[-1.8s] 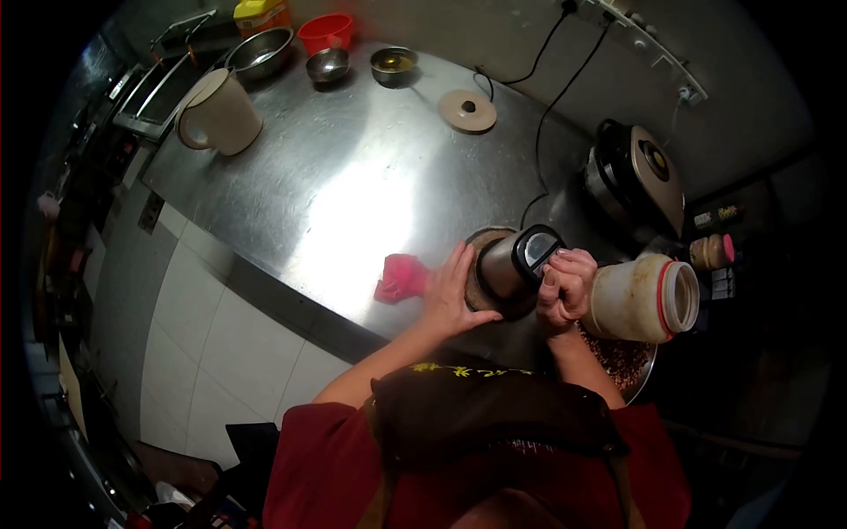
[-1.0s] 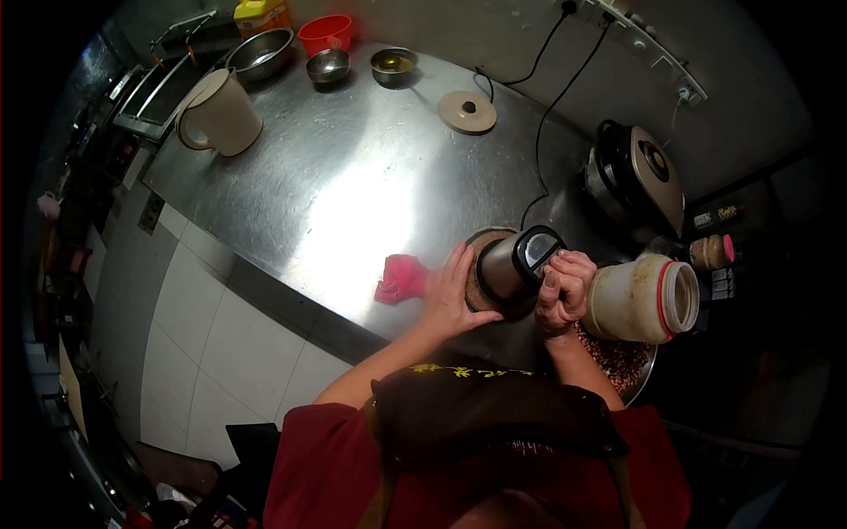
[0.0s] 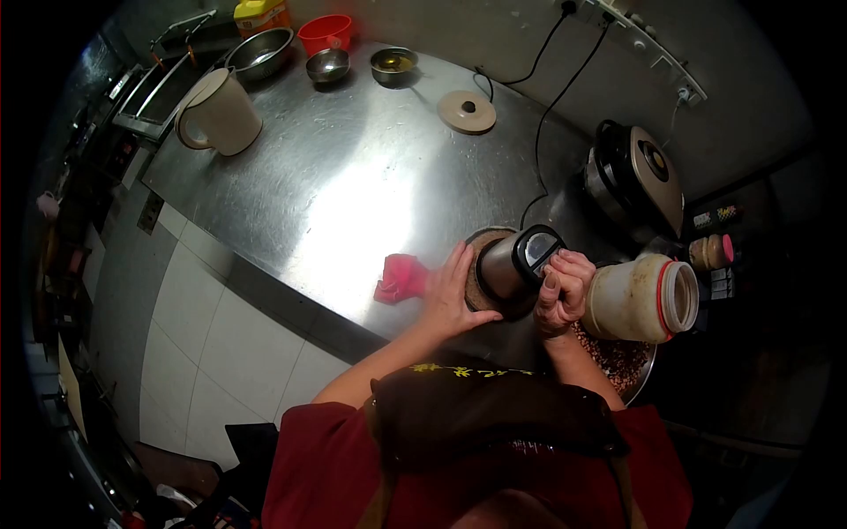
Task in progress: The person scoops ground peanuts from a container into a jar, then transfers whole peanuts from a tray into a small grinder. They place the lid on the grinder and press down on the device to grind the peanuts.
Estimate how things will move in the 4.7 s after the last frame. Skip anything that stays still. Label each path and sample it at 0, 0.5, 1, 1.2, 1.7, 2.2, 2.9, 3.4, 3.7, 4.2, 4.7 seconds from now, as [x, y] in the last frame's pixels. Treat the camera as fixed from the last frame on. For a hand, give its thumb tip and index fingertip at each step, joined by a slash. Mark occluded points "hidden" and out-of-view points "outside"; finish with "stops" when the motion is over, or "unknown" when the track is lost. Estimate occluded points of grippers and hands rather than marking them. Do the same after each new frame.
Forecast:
pink cloth: [401, 278] [401, 278] [401, 278] [401, 278] [401, 278] [401, 278] [401, 278] [401, 278] [414, 278] [474, 336] [400, 277]
left hand: [495, 315]/[468, 247] [495, 316]/[468, 247] [494, 316]/[467, 246] [494, 316]/[468, 246] [495, 315]/[468, 246] [494, 315]/[468, 246] [493, 316]/[467, 247] [486, 308]/[456, 245] [422, 296]/[415, 271] [460, 339]/[467, 329] [398, 290]/[398, 271]

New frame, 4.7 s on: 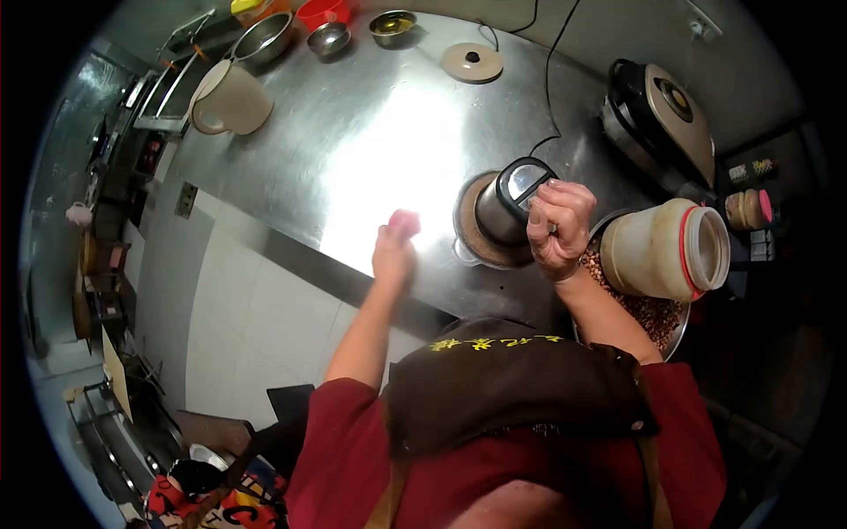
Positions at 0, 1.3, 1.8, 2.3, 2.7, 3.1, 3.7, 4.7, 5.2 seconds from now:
pink cloth: [404, 226] [498, 287] stops
left hand: [407, 241]/[406, 221] [500, 270]/[461, 186] stops

